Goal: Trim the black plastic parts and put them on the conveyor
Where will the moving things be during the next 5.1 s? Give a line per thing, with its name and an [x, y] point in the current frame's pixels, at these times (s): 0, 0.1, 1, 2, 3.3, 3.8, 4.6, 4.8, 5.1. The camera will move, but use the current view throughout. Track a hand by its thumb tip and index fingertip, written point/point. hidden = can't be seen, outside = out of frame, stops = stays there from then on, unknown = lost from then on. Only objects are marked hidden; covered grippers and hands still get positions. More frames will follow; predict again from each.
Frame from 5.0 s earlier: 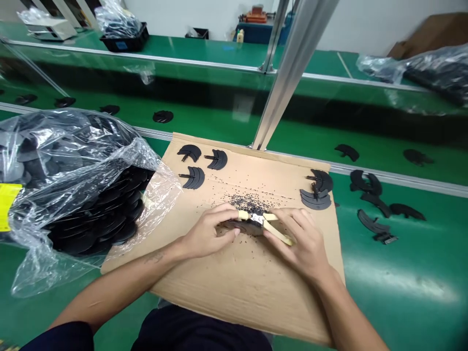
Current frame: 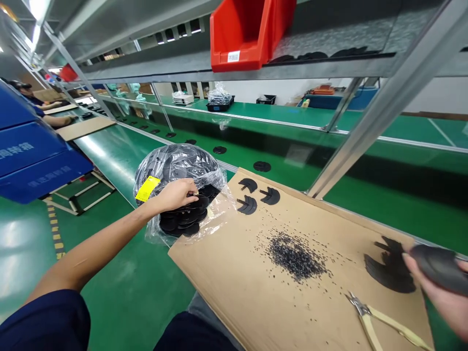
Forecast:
black plastic part: hidden hidden [290, 268] [292, 273] [288, 276] [280, 256] [282, 290] [281, 300] [283, 298]
left hand: [197, 196]/[193, 198] [198, 195]/[194, 196] [290, 256]/[290, 252] [292, 267]/[290, 260] [301, 285]/[304, 272] [292, 265]/[294, 251] [297, 287]/[299, 288] [295, 299]/[297, 300] [297, 300]/[297, 303]

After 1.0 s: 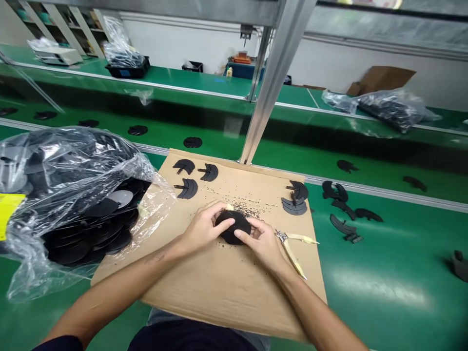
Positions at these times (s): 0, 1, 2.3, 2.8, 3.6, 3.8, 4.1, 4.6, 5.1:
yellow-handled cutters: [292, 245] [292, 245] [292, 245] [292, 245] [292, 245] [292, 245] [292, 245] [292, 245] [284, 234]
black plastic part: [233, 227] [235, 230] [231, 235] [223, 221] [228, 250] [228, 258] [230, 255] [229, 232] [228, 231]
left hand: [232, 217]/[232, 213] [235, 225]/[233, 220] [241, 239]/[242, 227] [234, 224]/[234, 211] [237, 243]/[240, 241] [239, 252]/[240, 251] [240, 252]/[240, 254] [239, 245]/[243, 226] [235, 232]/[238, 221]
right hand: [234, 229]/[234, 222] [238, 227]/[241, 234] [238, 236]/[237, 238] [273, 247]/[274, 221] [244, 245]/[236, 242] [242, 250]/[233, 251] [245, 249]/[237, 249] [248, 238]/[241, 230] [284, 241]/[283, 225]

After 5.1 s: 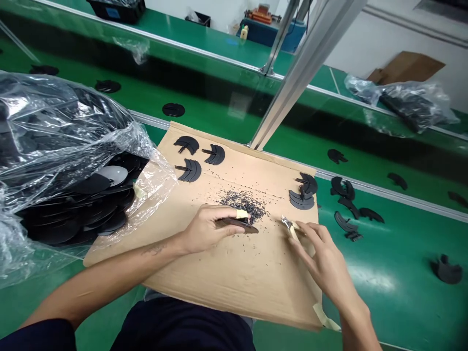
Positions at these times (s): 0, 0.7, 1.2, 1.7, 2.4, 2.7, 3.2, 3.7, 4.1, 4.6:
yellow-handled cutters: [294, 231] [269, 225] [269, 227] [281, 223] [278, 226] [271, 229] [269, 229] [272, 227] [287, 215] [291, 220]
black plastic part: [238, 225] [247, 216] [246, 218] [246, 208] [254, 220] [253, 226] [254, 226] [258, 226] [247, 208] [281, 207]
left hand: [246, 227]/[249, 215] [242, 219]/[246, 212] [244, 222]/[245, 216] [239, 211]/[239, 201] [236, 218]/[250, 213] [236, 222]/[248, 217] [241, 226]/[251, 219] [244, 232]/[253, 220] [241, 196]/[241, 202] [265, 201]/[255, 205]
right hand: [292, 237]/[292, 220] [258, 228]/[259, 209] [258, 228]/[258, 217] [262, 223]/[263, 211] [267, 224]/[264, 215] [263, 226]/[257, 215] [262, 224]/[258, 216] [270, 221]/[263, 218] [276, 213]/[278, 205] [285, 213]/[284, 210]

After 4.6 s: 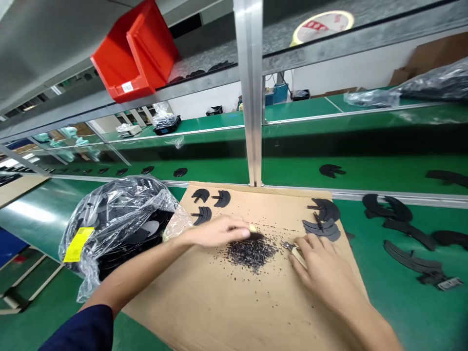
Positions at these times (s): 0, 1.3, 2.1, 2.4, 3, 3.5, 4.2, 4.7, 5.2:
black plastic part: [252, 234] [192, 178] stops
black plastic part: [222, 198] [256, 258] [254, 249] [251, 253] [251, 258] [242, 272] [242, 278] [241, 276] [231, 269]
black plastic disc: hidden hidden [196, 232] [234, 251] hidden hidden hidden hidden hidden
left hand: [250, 232]/[249, 239] [235, 257]/[246, 252] [189, 233]/[197, 229] [227, 251]/[241, 250] [234, 252]/[236, 236] [235, 271]/[241, 254] [236, 274]/[239, 262] [236, 278]/[240, 264] [234, 271]/[238, 259]
right hand: [293, 248]/[295, 245] [259, 266]/[246, 252] [240, 242]/[244, 244] [243, 250]/[242, 247] [243, 254]/[246, 253] [243, 267]/[245, 273] [239, 273]/[241, 279] [238, 271]/[243, 282] [235, 271]/[233, 261]

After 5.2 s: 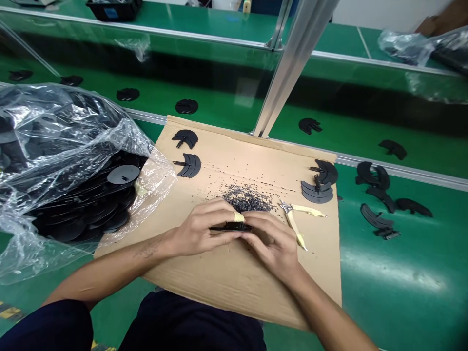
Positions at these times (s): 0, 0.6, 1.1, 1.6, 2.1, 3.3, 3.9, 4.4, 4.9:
yellow-handled cutters: [298, 215] [298, 215] [298, 215] [293, 218] [265, 201] [259, 218] [256, 247] [266, 224] [265, 225]
black plastic part: [233, 227] [225, 242] [234, 235] [222, 206] [224, 208] [230, 214] [241, 223] stops
left hand: [242, 234]/[247, 223] [239, 234]/[239, 234] [236, 229]/[248, 230] [234, 213]/[240, 204] [232, 207]/[233, 198] [235, 215]/[242, 207] [234, 217]/[247, 213] [231, 216]/[242, 209] [231, 218]/[242, 213]
right hand: [240, 233]/[240, 224] [242, 236]/[237, 237] [247, 235]/[243, 230] [282, 224]/[291, 201] [270, 207]/[259, 195] [253, 219]/[256, 204] [252, 236]/[249, 228] [265, 219]/[258, 208] [266, 219]/[258, 208]

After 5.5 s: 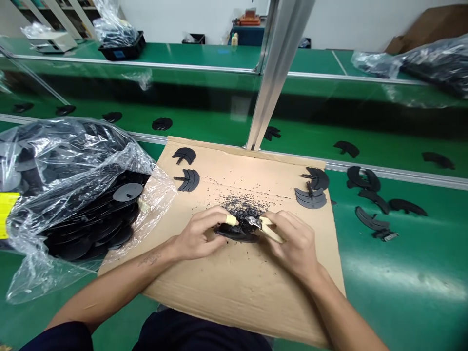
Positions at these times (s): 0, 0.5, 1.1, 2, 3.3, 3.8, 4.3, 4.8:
yellow-handled cutters: [264, 226] [262, 228] [296, 236] [300, 242] stops
black plastic part: [236, 232] [238, 232] [217, 128] [203, 133] stops
black plastic part: [271, 133] [271, 133] [271, 133] hidden [247, 221] [242, 229] [237, 232] [242, 233]
left hand: [227, 232]/[238, 222] [232, 234]/[239, 226] [214, 130]/[217, 125] unknown
right hand: [265, 223]/[260, 220] [264, 223]/[259, 215] [291, 237]/[292, 224] [312, 239]/[305, 236] [245, 224]/[243, 213] [244, 234]/[245, 230] [237, 237]/[241, 236] [240, 234]/[242, 238]

